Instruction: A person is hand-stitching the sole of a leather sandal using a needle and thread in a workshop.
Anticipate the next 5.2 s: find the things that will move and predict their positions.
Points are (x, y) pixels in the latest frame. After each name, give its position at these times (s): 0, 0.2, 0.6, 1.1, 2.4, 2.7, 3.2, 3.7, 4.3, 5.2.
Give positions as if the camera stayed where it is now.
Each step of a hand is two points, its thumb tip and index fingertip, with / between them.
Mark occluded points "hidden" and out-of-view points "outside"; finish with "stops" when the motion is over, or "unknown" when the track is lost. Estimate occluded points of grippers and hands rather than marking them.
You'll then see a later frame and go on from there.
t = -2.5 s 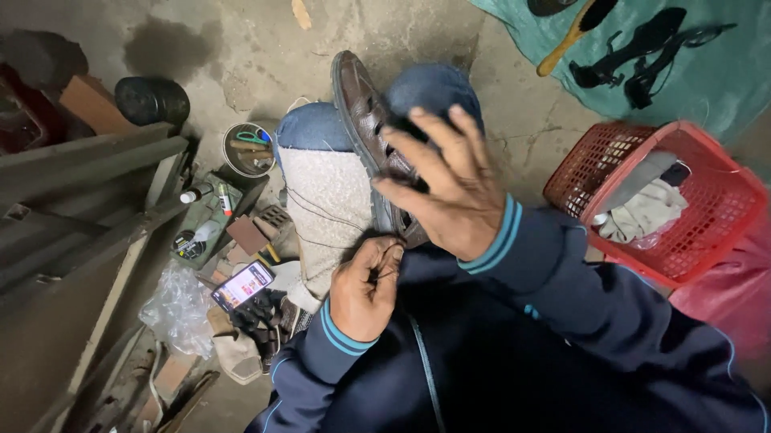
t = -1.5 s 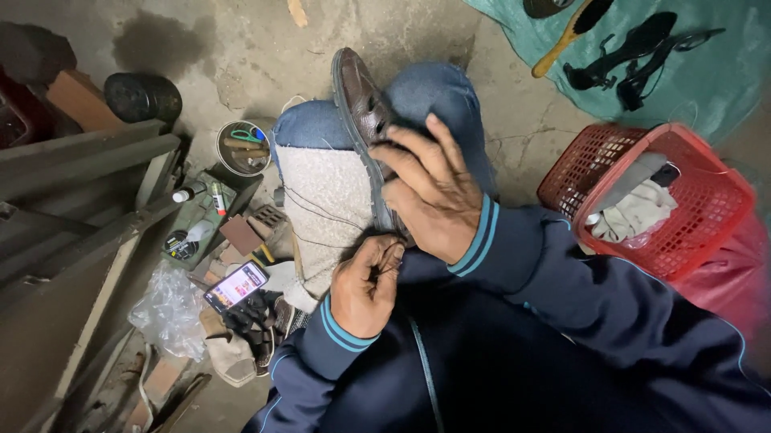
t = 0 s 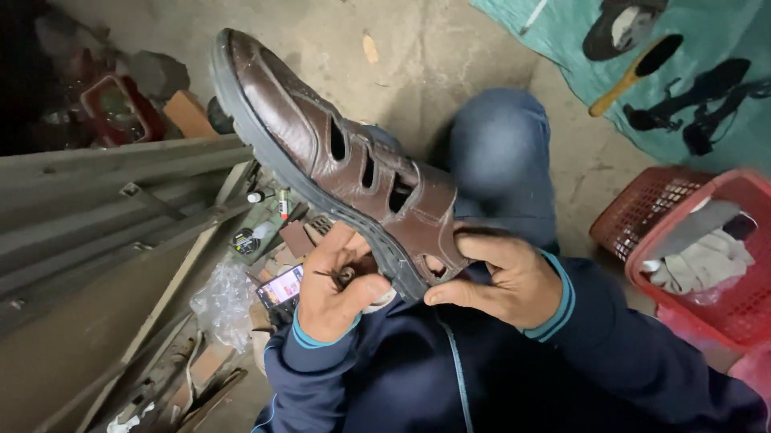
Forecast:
brown leather sandal: (343, 168) (344, 162) (411, 150) (418, 145) (420, 142) (419, 143) (420, 142) (420, 144) (427, 146) (430, 139)
stitching awl needle: (340, 275) (345, 257) (354, 228) (404, 214) (408, 211) (408, 213) (408, 210) (410, 211) hidden hidden
left hand: (399, 280)/(373, 201) (394, 261)/(369, 186) (360, 238)/(361, 226) (383, 240)/(398, 215) (379, 244)/(408, 210) (380, 248)/(406, 212) (380, 247)/(406, 211) (378, 251)/(408, 214) (388, 246)/(415, 219) (410, 223)/(439, 201)
right hand: (431, 297)/(431, 265) (423, 277)/(421, 241) (426, 236)/(442, 214) (429, 233)/(432, 222) (431, 228)/(435, 221) (430, 229)/(435, 220) (430, 228)/(435, 222) (431, 227)/(432, 214) (438, 228)/(438, 220) (449, 217)/(439, 210)

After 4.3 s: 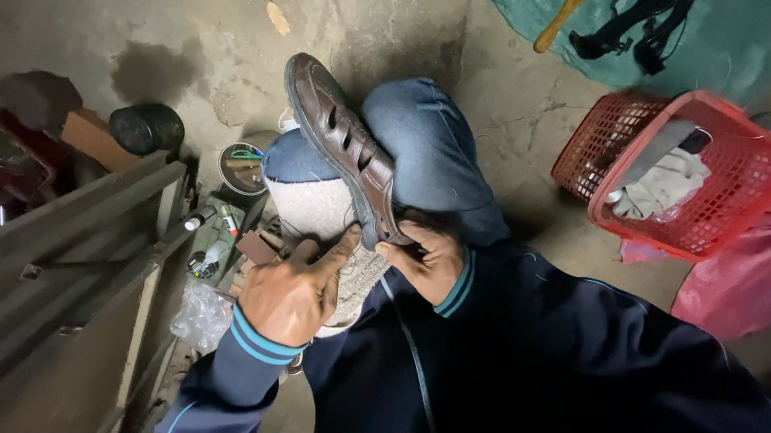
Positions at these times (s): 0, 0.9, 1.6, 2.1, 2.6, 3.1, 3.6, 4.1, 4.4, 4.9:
brown leather sandal: (349, 149) (351, 140) (342, 179) (353, 175) (351, 174) (352, 176) (358, 177) (367, 177) (367, 177) (351, 175)
stitching awl needle: hidden hidden (312, 248) (335, 240) (338, 242) (342, 244) (259, 293) (332, 265) (306, 278) (317, 272)
dark stitching thread: (316, 231) hidden (320, 266) (316, 223) (304, 217) (307, 218) (321, 238) (330, 227) (336, 225) (322, 245)
left hand: (331, 273)/(354, 236) (348, 247)/(374, 215) (312, 253)/(305, 259) (326, 251)/(325, 249) (341, 246)/(329, 249) (354, 251)/(335, 251) (301, 304)/(232, 335) (353, 269)/(323, 284) (335, 274)/(330, 263) (352, 294)/(349, 327)
right hand: (378, 246)/(378, 235) (387, 231)/(377, 221) (375, 245)/(364, 235) (451, 255)/(445, 247) (380, 220)/(374, 214) (390, 224)/(385, 219) (389, 234)/(385, 223) (552, 187)/(534, 176) (493, 211)/(507, 180) (365, 272)/(362, 216)

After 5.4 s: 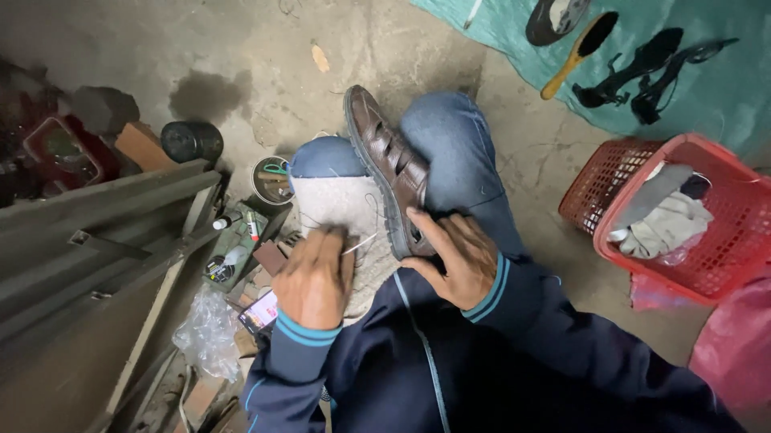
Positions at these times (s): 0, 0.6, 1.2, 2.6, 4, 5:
brown leather sandal: (390, 171) (389, 166) (390, 152) (411, 139) (380, 167) (350, 143)
stitching awl needle: (354, 247) (310, 298) (151, 388) hidden hidden (353, 236)
dark stitching thread: (349, 229) (349, 239) (321, 273) (409, 250) hidden hidden
left hand: (352, 241)/(343, 228) (333, 302)/(317, 320) (196, 345)/(186, 340) (402, 240)/(412, 244) (370, 253)/(380, 253) (344, 269)/(346, 241)
right hand: (401, 259)/(412, 211) (397, 256)/(404, 191) (482, 201)/(467, 229) (630, 150)/(631, 166) (386, 257)/(406, 245) (385, 233)/(389, 221)

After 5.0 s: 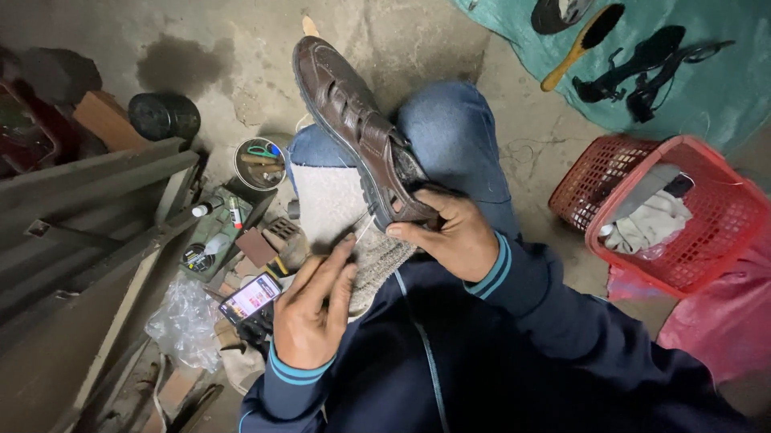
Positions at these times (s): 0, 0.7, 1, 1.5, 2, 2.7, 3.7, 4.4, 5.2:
brown leather sandal: (359, 132) (361, 134) (367, 138) (374, 132) (378, 130) (380, 126) (386, 158) (378, 153) (383, 161)
left hand: (349, 272)/(351, 241) (347, 264)/(356, 235) (339, 268)/(356, 236) (351, 250)/(375, 232) (360, 250)/(389, 223) (368, 230)/(393, 208) (356, 241)/(355, 232) (367, 230)/(356, 239) (375, 249)/(336, 256)
right hand: (390, 230)/(394, 218) (392, 229)/(396, 218) (390, 231)/(395, 225) (393, 221)/(399, 209) (398, 212)/(401, 206) (391, 226)/(399, 211) (467, 224)/(459, 216) (401, 213)/(388, 210) (416, 213)/(402, 206)

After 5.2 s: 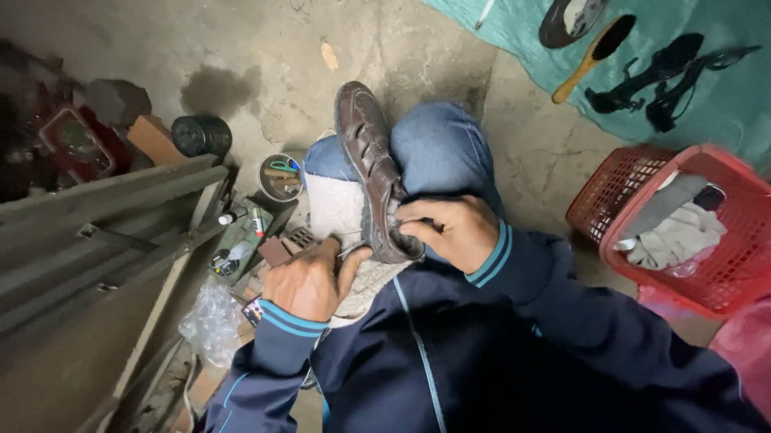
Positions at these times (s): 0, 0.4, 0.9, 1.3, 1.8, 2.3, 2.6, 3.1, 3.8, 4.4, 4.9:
left hand: (367, 252)/(333, 258) (372, 250)/(338, 259) (370, 254)/(342, 264) (375, 254)/(337, 269) (363, 245)/(348, 278) (356, 256)/(342, 279) (356, 269)/(344, 287) (354, 251)/(356, 277) (348, 252)/(343, 278) (345, 255)/(345, 283) (339, 249)/(340, 285)
right hand: (406, 219)/(393, 213) (406, 227)/(399, 232) (408, 226)/(397, 224) (408, 222)/(399, 221) (407, 216)/(392, 211) (374, 251)/(394, 199) (372, 255)/(402, 188) (376, 258)/(397, 194) stops

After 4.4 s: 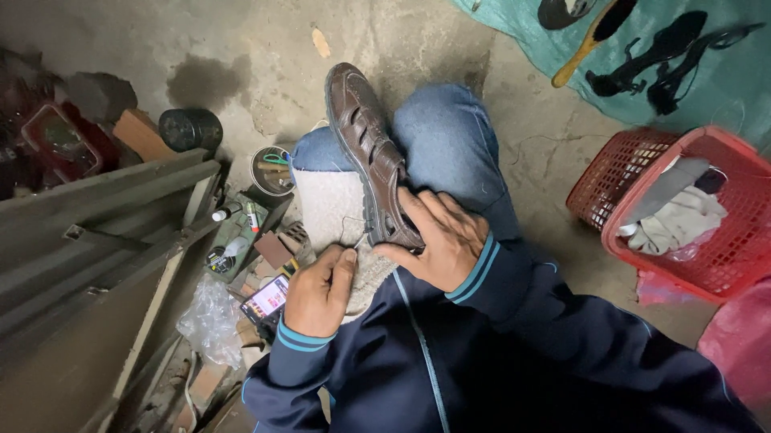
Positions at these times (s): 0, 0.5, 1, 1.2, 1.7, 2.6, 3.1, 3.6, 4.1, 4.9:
stitching awl needle: (357, 244) (353, 240) (364, 236) (370, 230) (357, 239) (361, 234) stops
left hand: (345, 251)/(346, 280) (339, 246)/(341, 282) (351, 239)/(349, 273) (354, 233)/(356, 270) (343, 244)/(345, 277) (351, 239)/(348, 275) (345, 242)/(346, 275) (351, 245)/(343, 273) stops

